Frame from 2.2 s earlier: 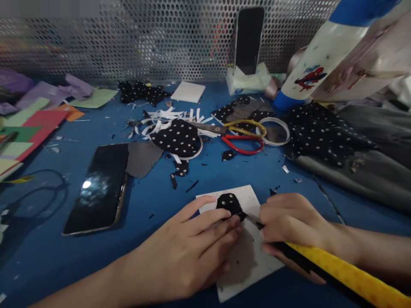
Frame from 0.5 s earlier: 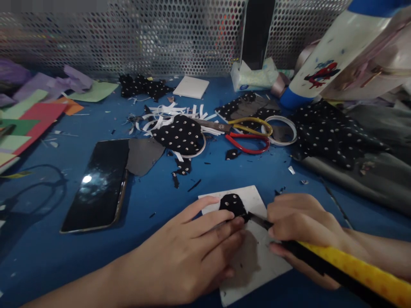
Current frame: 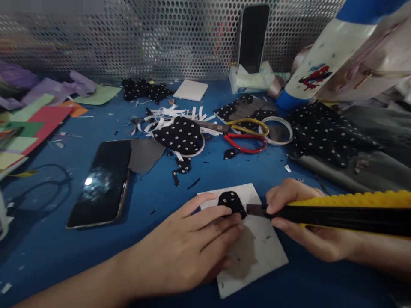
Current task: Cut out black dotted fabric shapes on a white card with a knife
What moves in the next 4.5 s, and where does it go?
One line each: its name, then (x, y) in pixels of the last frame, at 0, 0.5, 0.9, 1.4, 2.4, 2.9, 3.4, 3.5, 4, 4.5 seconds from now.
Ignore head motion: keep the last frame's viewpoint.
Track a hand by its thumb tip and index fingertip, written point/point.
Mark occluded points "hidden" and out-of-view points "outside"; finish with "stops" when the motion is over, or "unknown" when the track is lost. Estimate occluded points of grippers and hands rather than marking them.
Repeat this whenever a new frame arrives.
yellow and black utility knife: (347, 212) (336, 234) (351, 192) (372, 191) (356, 207) (332, 195) (353, 183) (355, 182) (401, 217) (341, 216)
white card with black dotted fabric patch: (242, 237) (242, 237) (242, 237) (242, 237) (242, 237) (242, 237) (247, 222) (244, 221) (241, 214) (243, 212)
left hand: (230, 255)/(243, 230) (229, 256)/(243, 231) (228, 255)/(241, 232) (223, 256)/(240, 237) (219, 249)/(236, 233) unknown
right hand: (270, 220)/(272, 214) (267, 226)/(272, 224) (271, 208)/(275, 205) (268, 212)/(270, 208) (269, 215)/(272, 213) (262, 185)/(257, 171) (270, 178)/(263, 168) (273, 176)/(267, 169) (288, 216)/(277, 209) (285, 214)/(280, 213)

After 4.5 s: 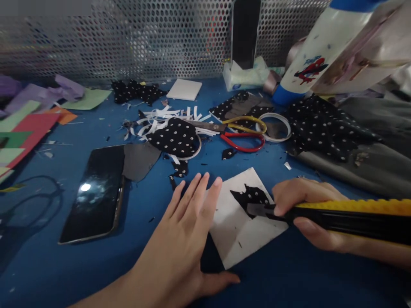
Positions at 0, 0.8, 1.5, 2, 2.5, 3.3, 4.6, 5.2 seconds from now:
yellow and black utility knife: (347, 218) (326, 203) (324, 198) (323, 195) (334, 207) (357, 233) (360, 184) (336, 164)
white card with black dotted fabric patch: (244, 216) (245, 208) (244, 209) (244, 209) (245, 210) (249, 212) (260, 236) (259, 236)
left hand: (229, 273)/(219, 185) (229, 258)/(217, 184) (230, 257)/(219, 185) (231, 259)/(219, 185) (227, 253)/(220, 186) (224, 250)/(224, 186) (225, 279)/(234, 194) (231, 289)/(238, 197)
right hand: (288, 218)/(282, 215) (285, 207)/(281, 208) unknown

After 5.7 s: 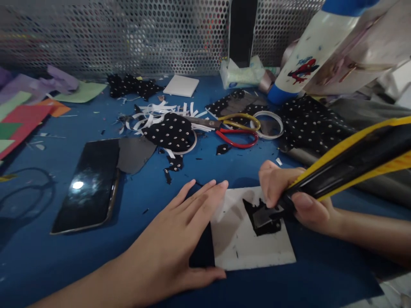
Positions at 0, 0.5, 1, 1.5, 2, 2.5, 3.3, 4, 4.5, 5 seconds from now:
yellow and black utility knife: (344, 168) (336, 169) (336, 222) (349, 191) (345, 189) (337, 164) (332, 175) (326, 171) (326, 196) (331, 180)
left hand: (222, 275)/(227, 188) (221, 276)/(228, 190) (221, 273)/(229, 188) (215, 268)/(230, 188) (217, 267)/(233, 189) (220, 270)/(231, 189) (218, 275)/(229, 191) (222, 276)/(230, 191) (217, 271)/(231, 193) (217, 271)/(232, 193)
right hand: (292, 199)/(273, 209) (280, 202)/(269, 209) (276, 231)/(274, 223) (312, 218)/(281, 216) (326, 215)/(284, 214) (307, 182)/(275, 196) (280, 200)/(273, 205) (279, 196)/(270, 202) (307, 217)/(277, 214) (307, 201)/(277, 205)

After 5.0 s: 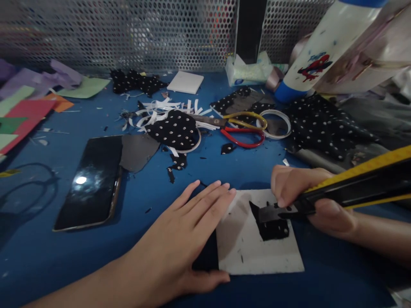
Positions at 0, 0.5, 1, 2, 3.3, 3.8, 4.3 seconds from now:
yellow and black utility knife: (350, 186) (346, 199) (348, 187) (352, 163) (351, 189) (359, 214) (371, 204)
right hand: (323, 207)/(286, 209) (300, 216)/(284, 215) unknown

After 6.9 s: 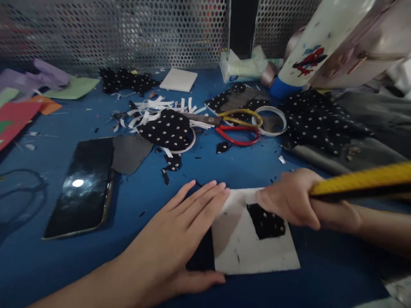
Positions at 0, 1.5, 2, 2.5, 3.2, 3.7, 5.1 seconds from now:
yellow and black utility knife: hidden hidden (377, 202) (399, 176) (376, 194) (385, 162) (384, 224)
left hand: (218, 276)/(231, 195) (218, 273)/(233, 197) (216, 274)/(232, 196) (211, 265)/(233, 197) (221, 277)/(232, 198) (211, 259)/(233, 195) (207, 260)/(230, 194)

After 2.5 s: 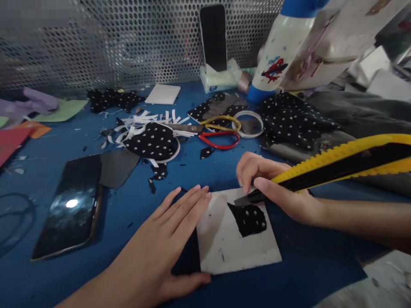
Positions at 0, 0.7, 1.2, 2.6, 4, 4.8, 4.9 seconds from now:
yellow and black utility knife: (331, 165) (320, 183) (325, 154) (333, 208) (325, 156) (325, 167) (326, 183)
left hand: (202, 269)/(214, 199) (210, 280)/(214, 200) (201, 263)/(214, 197) (198, 265)/(212, 196) (199, 268)/(212, 194) (201, 274)/(211, 195) (201, 275)/(211, 195)
right hand: (253, 180)/(248, 194) (256, 196)/(261, 209) (260, 180)/(257, 197) (260, 217)/(277, 215) (250, 188)/(257, 200) (251, 190)/(260, 203) (255, 201)/(265, 209)

